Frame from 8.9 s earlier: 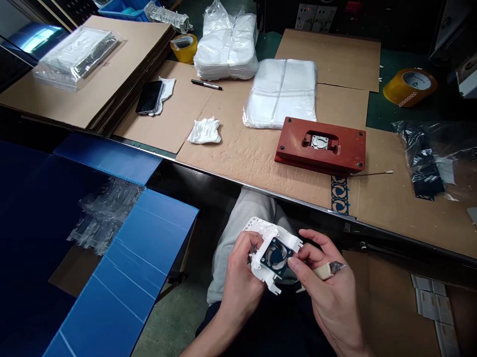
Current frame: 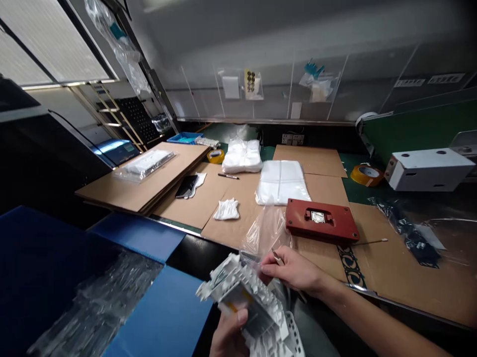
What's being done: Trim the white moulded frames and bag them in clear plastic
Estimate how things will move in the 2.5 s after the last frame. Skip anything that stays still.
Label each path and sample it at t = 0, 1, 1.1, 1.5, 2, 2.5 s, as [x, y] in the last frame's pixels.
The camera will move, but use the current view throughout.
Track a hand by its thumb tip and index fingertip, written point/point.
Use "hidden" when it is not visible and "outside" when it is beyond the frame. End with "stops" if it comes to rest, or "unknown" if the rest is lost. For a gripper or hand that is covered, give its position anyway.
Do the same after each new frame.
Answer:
white moulded plastic frame: [247, 302] [291, 354] [293, 351] outside [290, 352] [313, 330]
cream utility knife: [279, 260] [356, 330] [356, 339] [351, 351] outside [361, 339]
clear plastic bag: [266, 236] [351, 306] [352, 304] [327, 292] [316, 313] [296, 324]
left hand: [248, 305]/[245, 283] outside/[289, 290] outside/[293, 290] [297, 341]/[285, 301] unknown
right hand: [258, 269]/[262, 277] [324, 321]/[312, 323] [323, 334]/[311, 339] [330, 352]/outside outside [333, 328]/[330, 329]

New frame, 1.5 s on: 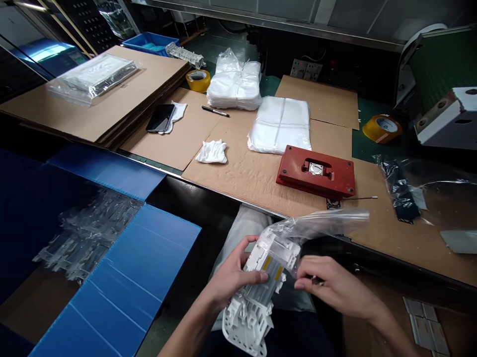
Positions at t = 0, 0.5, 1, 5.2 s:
white moulded plastic frame: [258, 293] [261, 277] [285, 266] hidden
cream utility knife: [316, 282] [301, 321] [328, 276] hidden
clear plastic bag: [306, 238] [290, 252] [270, 261] hidden
right hand: [297, 282]/[304, 292] [277, 347]/[269, 320] [305, 266]/[302, 266] unknown

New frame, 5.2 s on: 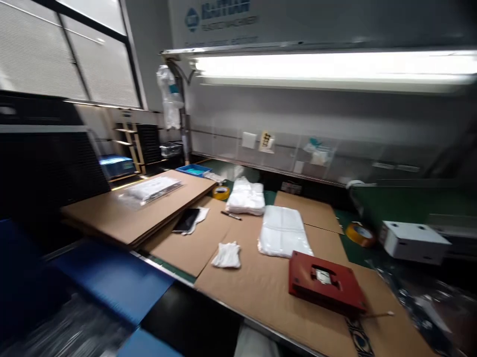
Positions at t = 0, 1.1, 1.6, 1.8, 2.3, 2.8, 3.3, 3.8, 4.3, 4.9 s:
cream utility knife: hidden outside outside outside [371, 331] outside outside outside outside outside
white moulded plastic frame: hidden outside outside outside [298, 287] outside outside outside outside outside

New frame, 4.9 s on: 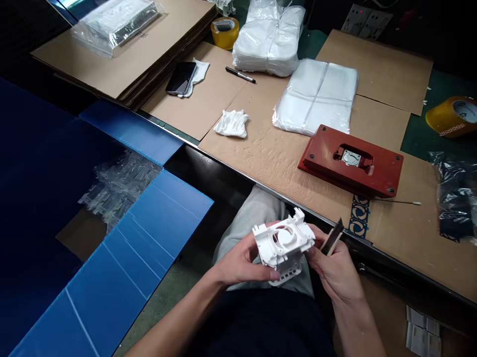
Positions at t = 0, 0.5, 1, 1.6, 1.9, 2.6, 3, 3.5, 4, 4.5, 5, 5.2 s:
cream utility knife: [331, 241] [340, 252] [343, 251] [337, 248] [316, 279] [352, 278] [354, 279] [353, 277] [347, 269] [338, 256] [336, 262] [336, 261]
white moulded plastic frame: [283, 248] [293, 261] [296, 264] [289, 243] [255, 249] [258, 313] [258, 313] [260, 314] [262, 312] [268, 307] [270, 312] [270, 312]
left hand: [281, 281]/[286, 225] [282, 291]/[295, 238] [284, 291]/[297, 240] [273, 260]/[271, 215] [234, 227]/[264, 218] [251, 273]/[293, 288] [251, 278]/[296, 292] [250, 291]/[293, 287] [251, 272]/[295, 286] [268, 282]/[289, 278] [277, 287]/[287, 288] [277, 288]/[288, 287]
right hand: [301, 246]/[296, 232] [303, 263]/[302, 242] [303, 262]/[302, 247] [297, 262]/[301, 241] [279, 280]/[276, 272] [288, 284]/[287, 269] [289, 284]/[288, 273] [291, 284]/[285, 277] [288, 276]/[283, 275] [294, 273]/[287, 269] [296, 282]/[288, 268] [296, 282]/[290, 269]

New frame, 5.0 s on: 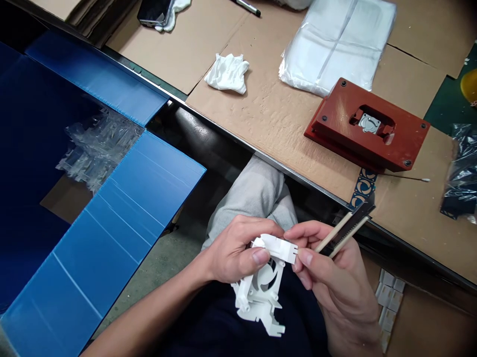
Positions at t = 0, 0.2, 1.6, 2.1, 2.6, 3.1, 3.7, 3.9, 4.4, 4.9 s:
cream utility knife: [344, 232] [344, 231] [334, 224] [339, 228] [344, 219] [364, 230] [373, 235] [372, 234] [371, 236] [377, 239]
white moulded plastic frame: [264, 281] [264, 281] [263, 275] [259, 277] [277, 270] [292, 242] [296, 248] stops
left hand: [275, 258]/[283, 257] [274, 258]/[284, 256] [272, 248]/[280, 254] [253, 231]/[285, 248] [254, 247]/[280, 232] [316, 305]/[262, 229] [323, 341]/[262, 236] [321, 326]/[263, 236] [321, 321]/[264, 236] [316, 318]/[264, 236]
right hand: [294, 252]/[286, 238] [295, 251]/[289, 239] [293, 247]/[284, 228] [302, 234]/[286, 221] [310, 218]/[298, 212] [324, 228]/[307, 216] [330, 233]/[309, 222] [328, 231]/[310, 221] [327, 236]/[314, 225] [332, 241]/[312, 226]

